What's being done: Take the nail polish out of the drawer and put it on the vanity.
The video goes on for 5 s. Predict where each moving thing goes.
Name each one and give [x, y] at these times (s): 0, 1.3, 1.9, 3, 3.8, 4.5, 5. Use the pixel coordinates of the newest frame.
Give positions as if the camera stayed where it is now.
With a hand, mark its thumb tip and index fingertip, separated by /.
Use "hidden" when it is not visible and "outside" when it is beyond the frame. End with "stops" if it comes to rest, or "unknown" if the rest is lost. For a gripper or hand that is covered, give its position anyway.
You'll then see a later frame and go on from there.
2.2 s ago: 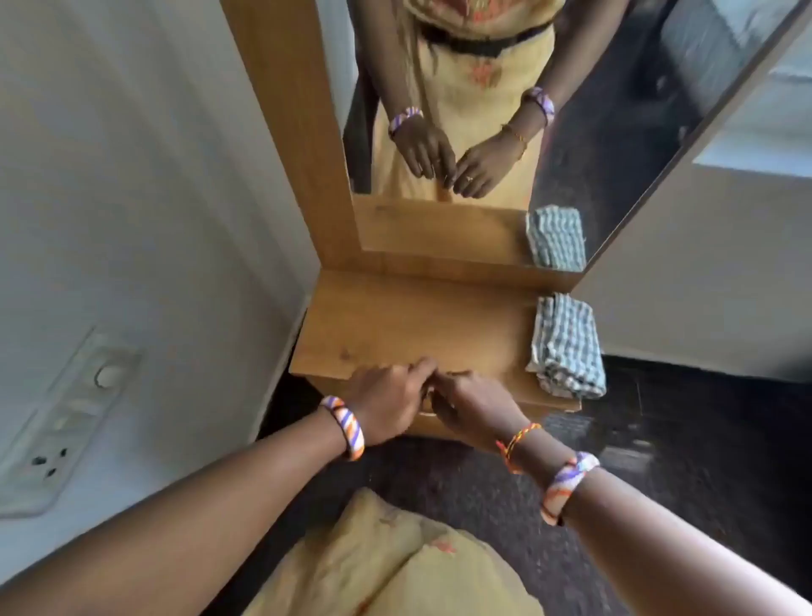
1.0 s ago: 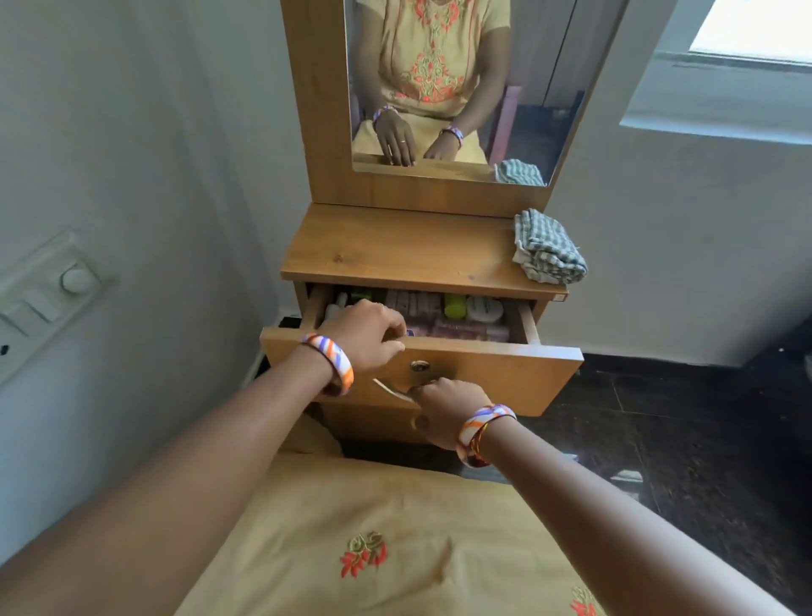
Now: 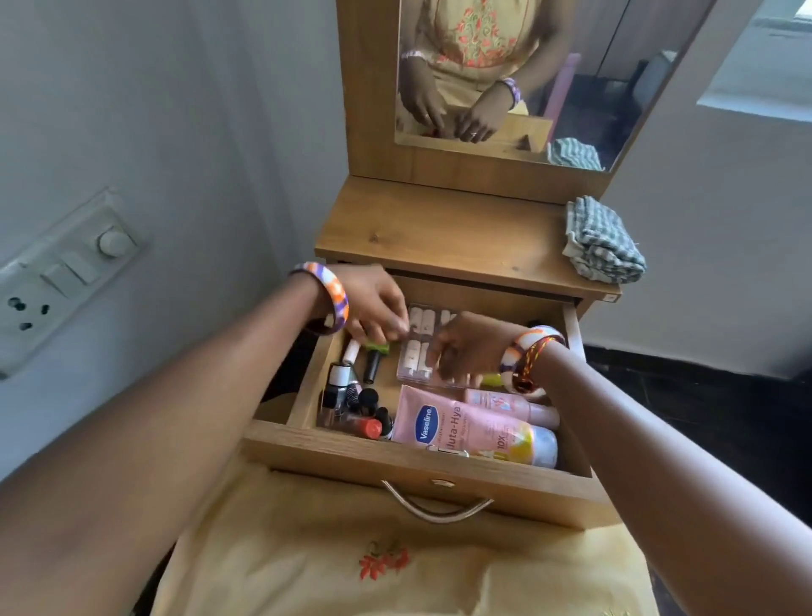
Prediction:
yellow nail polish with black cap: hidden [381, 257] [377, 209] [373, 166] stops
beige nail polish with black cap: hidden [411, 255] [417, 222] [399, 173] stops
left hand: [406, 329]/[406, 334] [384, 220]/[371, 229] [385, 183]/[370, 172] [369, 175]/[356, 168] [372, 240]/[371, 230] [372, 327]/[369, 323] [371, 326]/[366, 323]
right hand: [441, 374]/[429, 375] [427, 216]/[426, 223] [414, 205]/[426, 194] [396, 182]/[408, 172] [409, 236]/[406, 231] [382, 355]/[379, 339] [383, 358]/[380, 323]

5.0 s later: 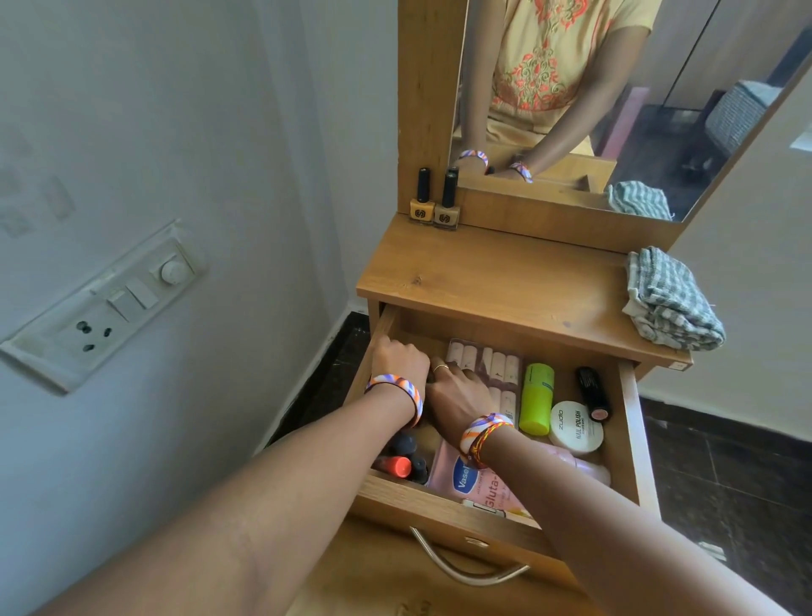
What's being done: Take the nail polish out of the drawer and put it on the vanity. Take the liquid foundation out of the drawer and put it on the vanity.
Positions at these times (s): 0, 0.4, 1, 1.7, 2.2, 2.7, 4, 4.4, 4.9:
dark nail polish with white cap: hidden hidden [417, 317] [426, 248] [424, 238] [421, 212] stops
green nail polish with black cap: hidden [421, 403] [439, 340] [465, 267] [459, 250] [443, 223] stops
left hand: [406, 369]/[402, 365] [405, 365]/[404, 359] [422, 293]/[417, 297] [429, 233]/[420, 221] [425, 252]/[410, 237] [416, 219]/[406, 212] [416, 265]/[417, 252] [412, 339]/[422, 310] [387, 402]/[385, 395]
right hand: [416, 405]/[416, 367] [421, 404]/[405, 375] [443, 316]/[456, 315] [458, 258]/[469, 242] [453, 266]/[462, 242] [443, 235]/[451, 212] [453, 271]/[442, 258] [451, 345]/[437, 304] [415, 425]/[392, 403]

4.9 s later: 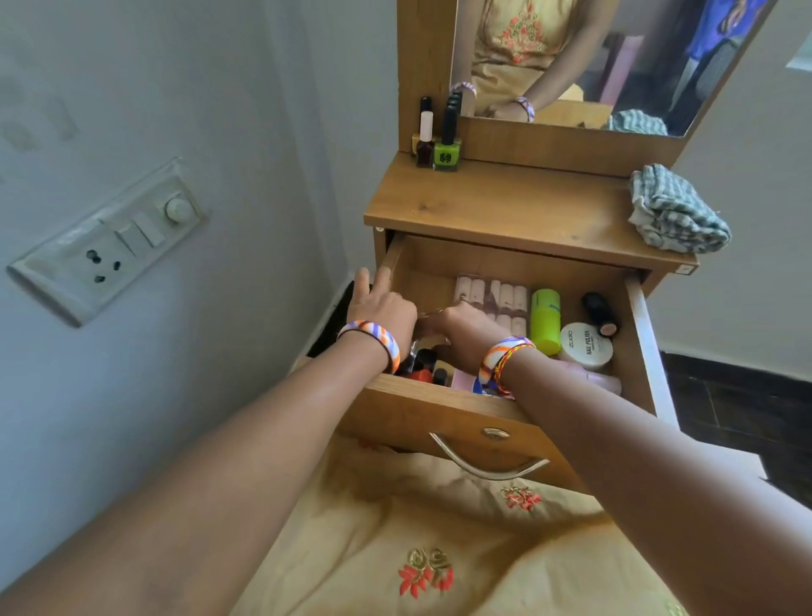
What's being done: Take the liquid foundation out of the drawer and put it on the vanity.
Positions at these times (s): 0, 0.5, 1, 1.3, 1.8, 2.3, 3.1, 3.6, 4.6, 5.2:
white bottle with silver cap: hidden hidden hidden hidden [400, 286] [423, 259] [402, 168] [415, 160] [414, 165] [421, 153]
dark bottle with gold cap: [410, 358] hidden hidden hidden [446, 299] [477, 275] [472, 168] [472, 172] [445, 167] [441, 154]
left hand: [400, 326]/[396, 324] [394, 343]/[389, 339] [404, 355]/[414, 330] [404, 343]/[422, 311] [406, 297]/[395, 254] [421, 253]/[415, 255] [418, 172]/[400, 139] [424, 162]/[415, 137] [417, 176]/[405, 151] [423, 165]/[404, 152]
right hand: [429, 344]/[405, 328] [433, 359]/[406, 335] [429, 353]/[412, 338] [432, 344]/[415, 316] [444, 312]/[449, 299] [477, 279]/[475, 272] [472, 171]/[471, 164] [467, 175]/[467, 163] [437, 180]/[450, 158] [435, 173]/[452, 161]

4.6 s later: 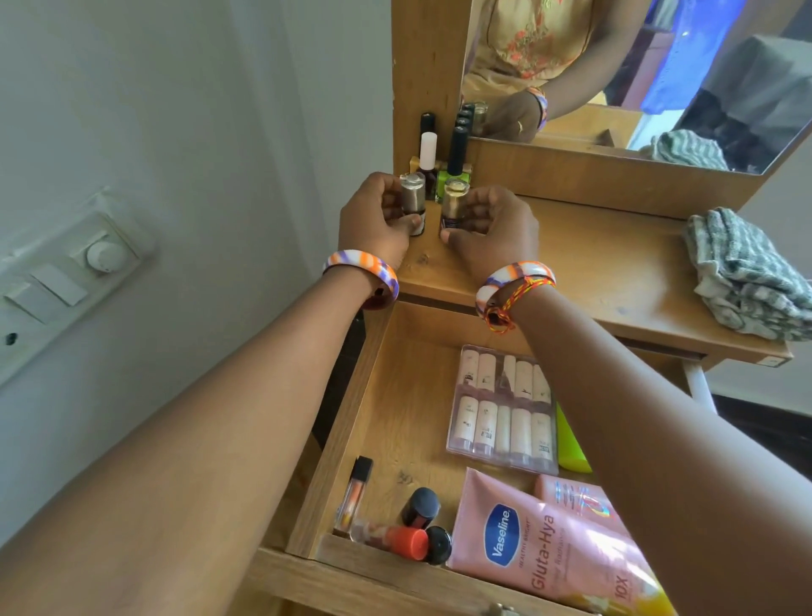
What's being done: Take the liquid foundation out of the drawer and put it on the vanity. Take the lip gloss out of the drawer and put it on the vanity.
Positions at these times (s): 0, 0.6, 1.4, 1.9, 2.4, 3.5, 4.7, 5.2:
white bottle with silver cap: [412, 203] [421, 187] stops
dark bottle with gold cap: [453, 208] [447, 190] stops
brown bottle with wide black cap: [420, 508] [420, 508] [420, 508] [420, 508] [420, 508] [426, 378] [394, 213] [399, 212]
black bottle with light blue label: [436, 545] [436, 545] [436, 545] [436, 545] [436, 545] [456, 419] [431, 237] [432, 234]
left hand: [416, 217]/[401, 183] [424, 200]/[400, 181] [421, 291]/[416, 271] [375, 476]/[382, 445] [386, 503]/[380, 469] [438, 369]/[439, 351] [405, 233]/[384, 209] [401, 236]/[387, 209]
right hand: [442, 223]/[459, 193] [439, 211]/[461, 195] [460, 303]/[470, 285] [453, 533]/[411, 478] [434, 537]/[397, 472] [466, 360]/[457, 363] [422, 218]/[443, 207] [429, 220]/[437, 204]

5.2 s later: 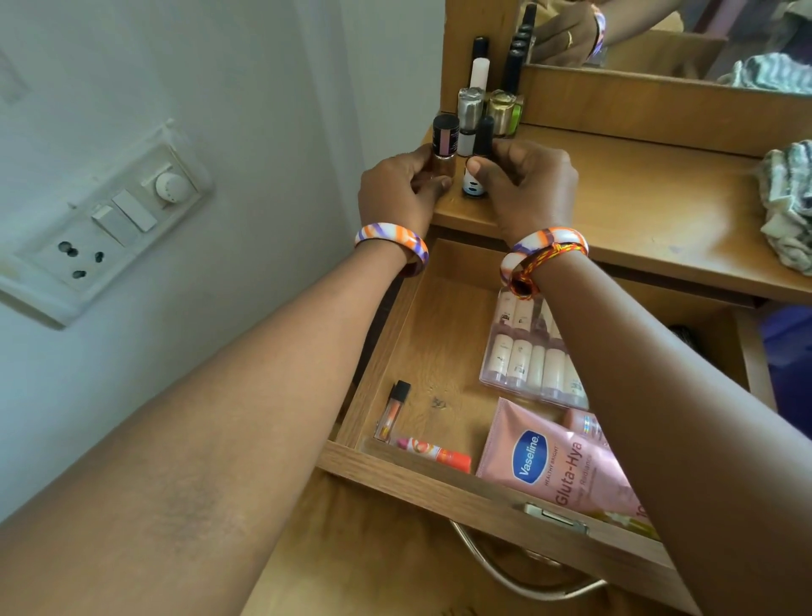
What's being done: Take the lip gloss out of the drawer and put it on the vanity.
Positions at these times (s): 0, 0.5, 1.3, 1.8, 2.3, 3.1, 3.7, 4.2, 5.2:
black bottle with light blue label: [477, 166] [473, 151] stops
peach lip gloss with black cap: [391, 410] [391, 410] [391, 410] [402, 411] [413, 413] [451, 214] [461, 172] stops
pink lip balm with orange cap: [434, 453] [434, 453] [434, 453] [457, 444] [480, 434] [539, 228] [508, 162] stops
left hand: [445, 171]/[431, 143] [447, 172]/[429, 140] [426, 216]/[426, 199] [429, 392]/[426, 371] [417, 382]/[411, 373] [462, 233]/[451, 204] [464, 169]/[445, 140] [460, 185]/[438, 158] [460, 199]/[427, 162]
right hand: [475, 151]/[484, 136] [467, 159]/[486, 140] [466, 199]/[492, 189] [468, 412]/[457, 385] [464, 422]/[468, 416] [521, 230]/[519, 221] [498, 188]/[498, 169] [480, 192]/[497, 167] [488, 184]/[509, 157]

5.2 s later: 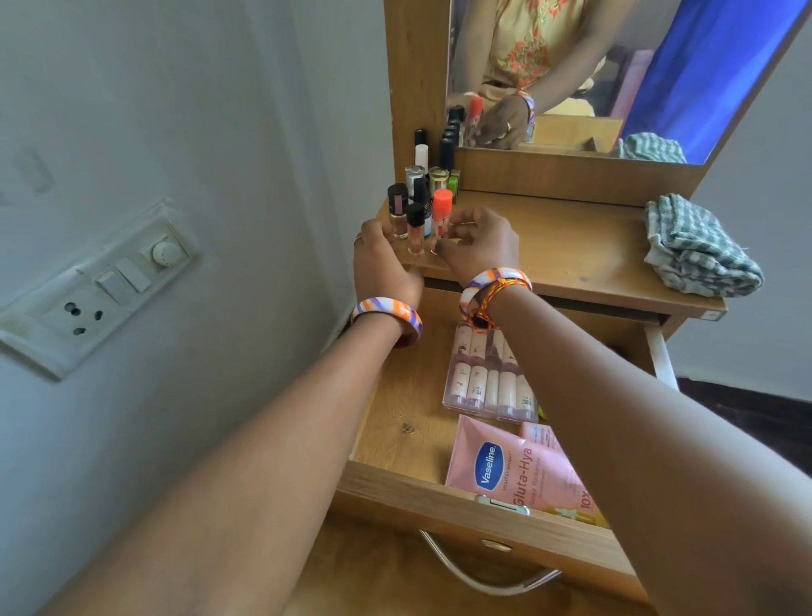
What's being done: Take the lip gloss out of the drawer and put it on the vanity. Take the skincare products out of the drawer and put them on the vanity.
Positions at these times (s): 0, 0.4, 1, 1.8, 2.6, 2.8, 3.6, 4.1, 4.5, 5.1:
pink lip balm with orange cap: [440, 218] [466, 208] [441, 219] stops
lime green bottle: [545, 390] [545, 390] [545, 390] [545, 390] [575, 399] [560, 400] [606, 228] [589, 208] [601, 184] [611, 175]
round white jar: [596, 411] [596, 411] [596, 411] [596, 411] [595, 413] [587, 396] [620, 257] [604, 247] [622, 213] [630, 209]
left hand: [413, 249]/[385, 222] [403, 266]/[387, 231] [399, 261]/[388, 232] [567, 395]/[536, 370] [570, 371]/[525, 358] [545, 367]/[518, 364] [578, 214]/[581, 175] [557, 239]/[540, 215] [570, 215]/[556, 193] [552, 222]/[558, 208]
right hand: [434, 236]/[449, 215] [455, 207]/[467, 222] [434, 238]/[447, 226] [611, 393]/[610, 384] [602, 416]/[577, 376] [595, 400]/[582, 366] [615, 256]/[645, 268] [607, 272]/[595, 254] [600, 254]/[596, 237] [584, 248]/[576, 218]

